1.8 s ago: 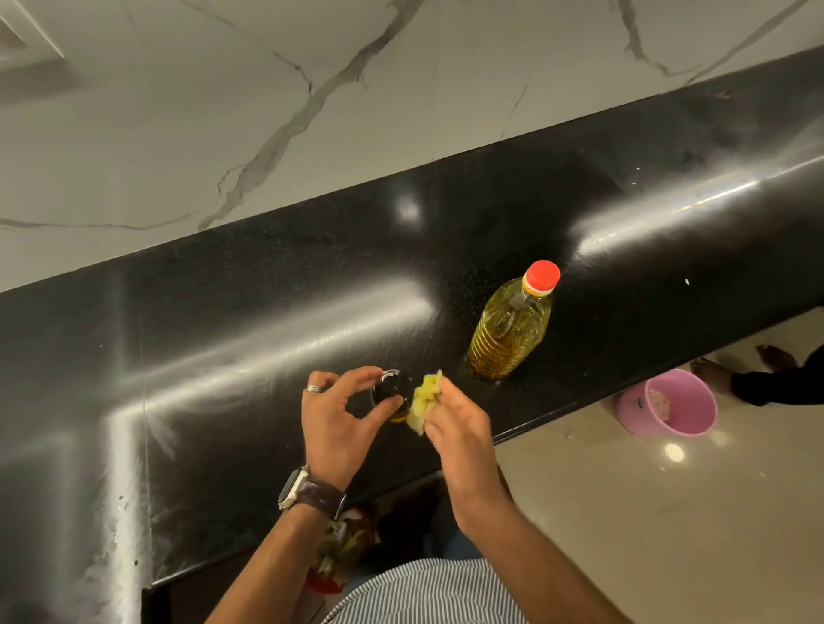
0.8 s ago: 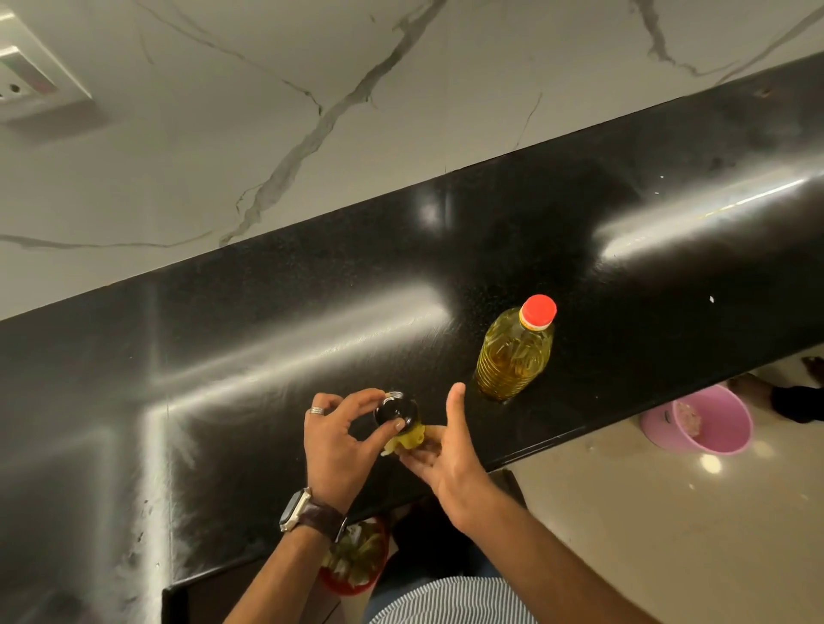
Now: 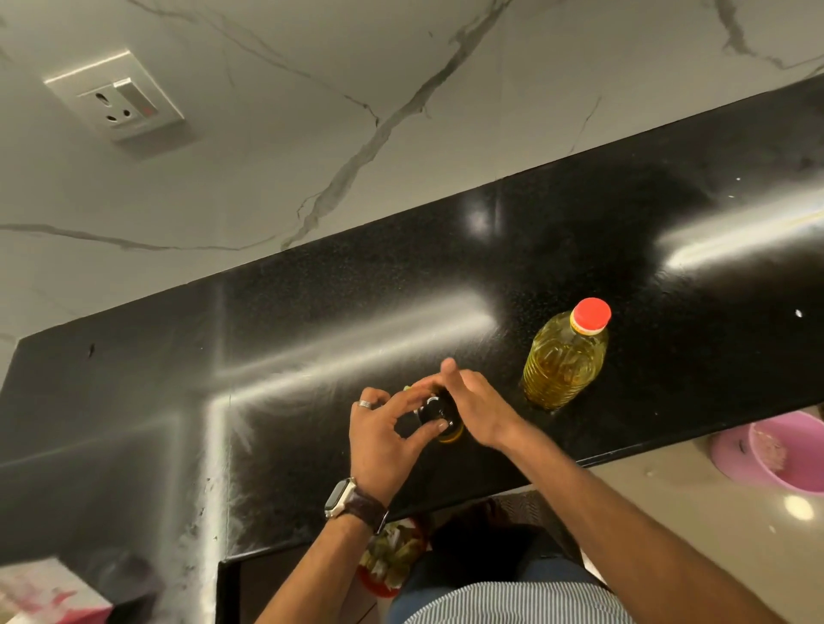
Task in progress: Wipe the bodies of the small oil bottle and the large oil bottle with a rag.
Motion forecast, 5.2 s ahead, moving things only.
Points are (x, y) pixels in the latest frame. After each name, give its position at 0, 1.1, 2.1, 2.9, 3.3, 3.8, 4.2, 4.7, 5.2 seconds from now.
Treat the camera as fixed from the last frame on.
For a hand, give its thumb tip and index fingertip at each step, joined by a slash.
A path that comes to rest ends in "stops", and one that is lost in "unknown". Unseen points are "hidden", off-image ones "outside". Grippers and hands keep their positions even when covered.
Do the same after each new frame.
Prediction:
yellow rag: (408, 389) (492, 467) (489, 455) (452, 384) (431, 380) (451, 395) (465, 406) (437, 435) (452, 380)
left hand: (441, 424)/(426, 391) (454, 424)/(430, 377) (445, 441)/(458, 372) (435, 413)/(430, 392) stops
right hand: (447, 354)/(407, 387) (509, 450)/(495, 459) (501, 448)/(488, 447) (464, 396)/(451, 380) (430, 357)/(422, 402) (443, 368)/(415, 403) (456, 387)/(451, 396) (474, 373)/(420, 408) (442, 423)/(456, 384)

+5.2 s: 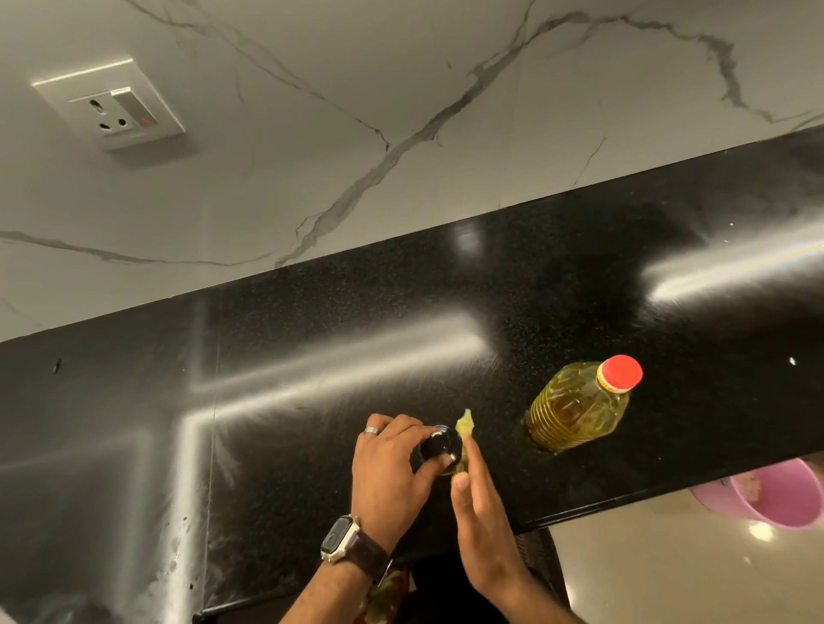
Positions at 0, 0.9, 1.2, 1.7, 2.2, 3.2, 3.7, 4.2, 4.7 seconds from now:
small oil bottle with black cap: (442, 449) (440, 450) (442, 449) (459, 454) stops
yellow rag: (465, 426) (455, 471) (450, 482) (710, 532) (650, 384) (629, 367) (621, 361) (694, 386) (603, 410)
left hand: (443, 451)/(438, 434) (448, 455)/(439, 437) (445, 457)/(435, 438) (533, 456)/(493, 396) (632, 401)/(609, 365) (637, 402)/(627, 377) (637, 400)/(609, 360) (634, 409)/(600, 347) (620, 405)/(616, 364)
right hand: (460, 480)/(464, 426) (465, 445)/(445, 455) (458, 480)/(445, 479) (714, 604)/(705, 559) (619, 373)/(638, 358) (585, 393)/(568, 361) (634, 360)/(608, 368) (694, 395)/(703, 362) (608, 418)/(605, 396)

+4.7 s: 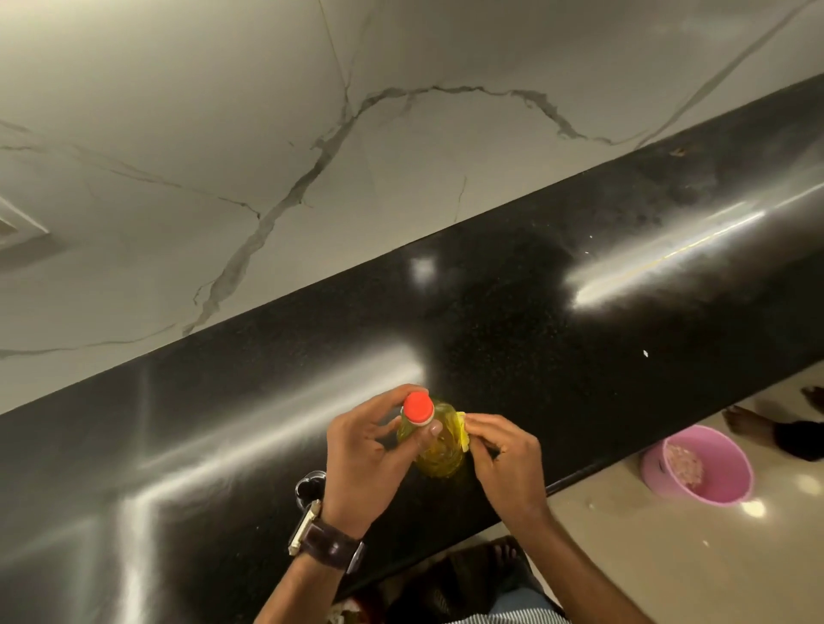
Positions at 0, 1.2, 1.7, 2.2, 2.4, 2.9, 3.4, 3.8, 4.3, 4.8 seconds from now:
yellow rag: (462, 431) (459, 426) (461, 434) (462, 440) (451, 432) (443, 419) (451, 435) (438, 418) (456, 447) (436, 414)
left hand: (433, 430)/(424, 394) (432, 437)/(429, 397) (437, 439)/(442, 400) (436, 448)/(416, 383) (439, 439)/(415, 394) (427, 447)/(418, 403) (422, 449)/(434, 408) (421, 445)/(435, 406) (419, 449)/(438, 391) (416, 441)/(400, 396)
right hand: (469, 438)/(462, 418) (464, 423)/(448, 417) (444, 415)/(430, 411) (468, 435)/(452, 427) (459, 426)/(442, 416) (455, 417)/(438, 410) (456, 434)/(445, 425) (456, 421)/(441, 410) (463, 457)/(455, 445) (447, 418)/(431, 402)

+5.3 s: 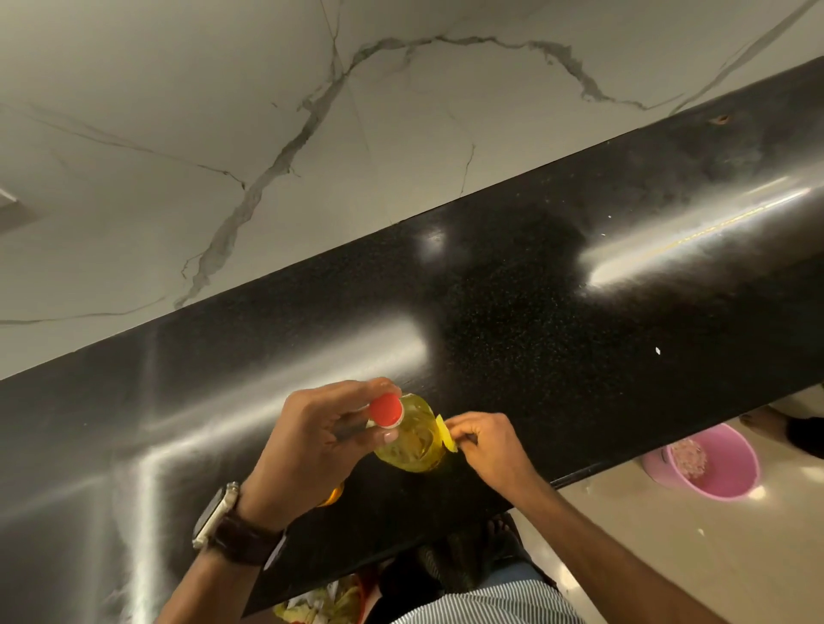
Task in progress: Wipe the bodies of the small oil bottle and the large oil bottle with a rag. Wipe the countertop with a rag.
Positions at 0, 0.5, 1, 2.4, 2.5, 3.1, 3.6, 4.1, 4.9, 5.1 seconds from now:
large oil bottle with red cap: (408, 432) (409, 428) (404, 432) (401, 435) (402, 434) (397, 431) (402, 426) (402, 426) (401, 393) (389, 344)
yellow rag: (445, 432) (444, 419) (410, 390) (466, 442) (477, 438) (502, 469) (496, 439) (492, 453) (485, 435) (482, 432)
left hand: (393, 436)/(398, 388) (403, 445)/(394, 386) (397, 438)/(393, 395) (395, 434)/(390, 392) (396, 430)/(388, 388) (414, 446)/(382, 389) (419, 445)/(385, 388) (419, 442)/(385, 383) (416, 395)/(379, 356) (403, 339)/(364, 312)
right hand: (459, 438)/(443, 433) (443, 431)/(439, 410) (433, 398)/(418, 392) (463, 448)/(473, 454) (477, 445)/(482, 449) (507, 469)/(505, 463) (513, 455)/(508, 458) (491, 508)/(491, 449) (511, 471)/(489, 447) (490, 473)/(490, 437)

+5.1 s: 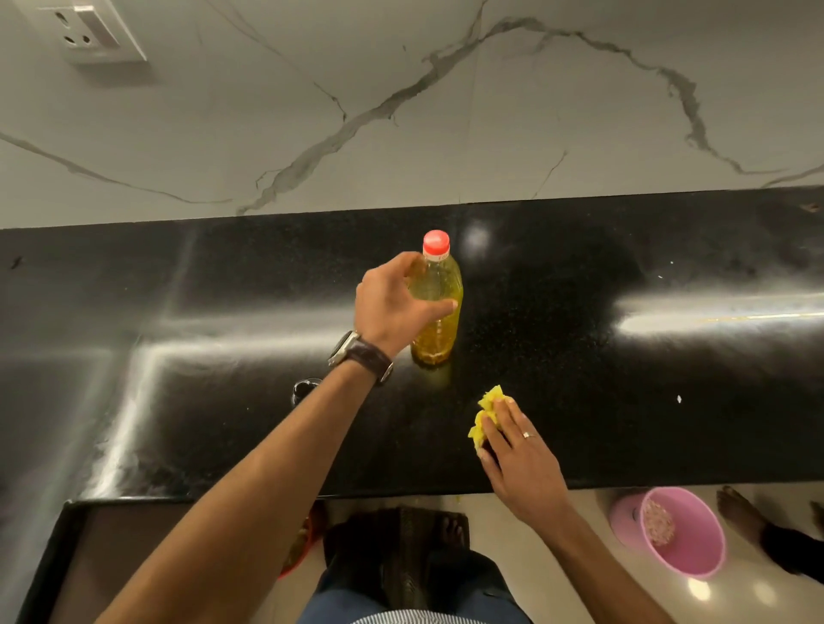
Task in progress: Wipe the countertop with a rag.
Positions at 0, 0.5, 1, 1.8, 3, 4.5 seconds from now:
large oil bottle with red cap: (435, 302) (438, 286) (436, 288) (436, 288) (436, 288) (442, 285)
yellow rag: (487, 417) (427, 445) (409, 422) (394, 373) (455, 416) (505, 437)
left hand: (456, 298)/(427, 263) (462, 292)/(414, 243) (398, 510)/(372, 445) (400, 516)/(371, 448) (399, 532)/(377, 452) (464, 316)/(426, 283)
right hand: (484, 455)/(492, 424) (417, 517)/(434, 455) (421, 488)/(415, 434) (398, 427)/(393, 377) (447, 472)/(445, 421) (505, 490)/(512, 441)

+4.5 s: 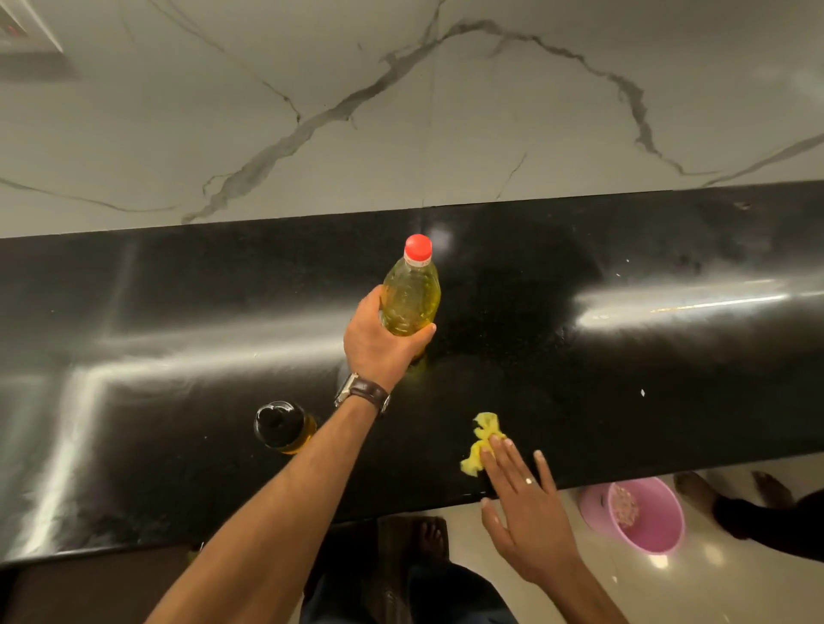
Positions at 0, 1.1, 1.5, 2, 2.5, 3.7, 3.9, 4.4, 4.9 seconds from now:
small oil bottle with black cap: (286, 427) (286, 427) (275, 428) (241, 354) (248, 341) stops
large oil bottle with red cap: (411, 293) (436, 409) stops
yellow rag: (482, 444) (442, 483) (348, 495) (290, 389) (306, 392) (331, 329) (273, 421) (156, 443) (314, 394)
left hand: (435, 325)/(394, 292) (363, 516)/(339, 481) (307, 449)/(264, 403) (273, 368)/(249, 342) (256, 385)/(215, 345) (225, 498)/(205, 447) (220, 500)/(204, 445) (177, 498)/(177, 439) (253, 382)/(207, 341)
right hand: (485, 499)/(489, 447) (436, 563)/(451, 495) (338, 559)/(349, 493) (250, 449)/(290, 394) (257, 460)/(298, 405) (306, 374)/(339, 336) (251, 511)/(266, 443) (173, 537)/(155, 478) (272, 461)/(305, 411)

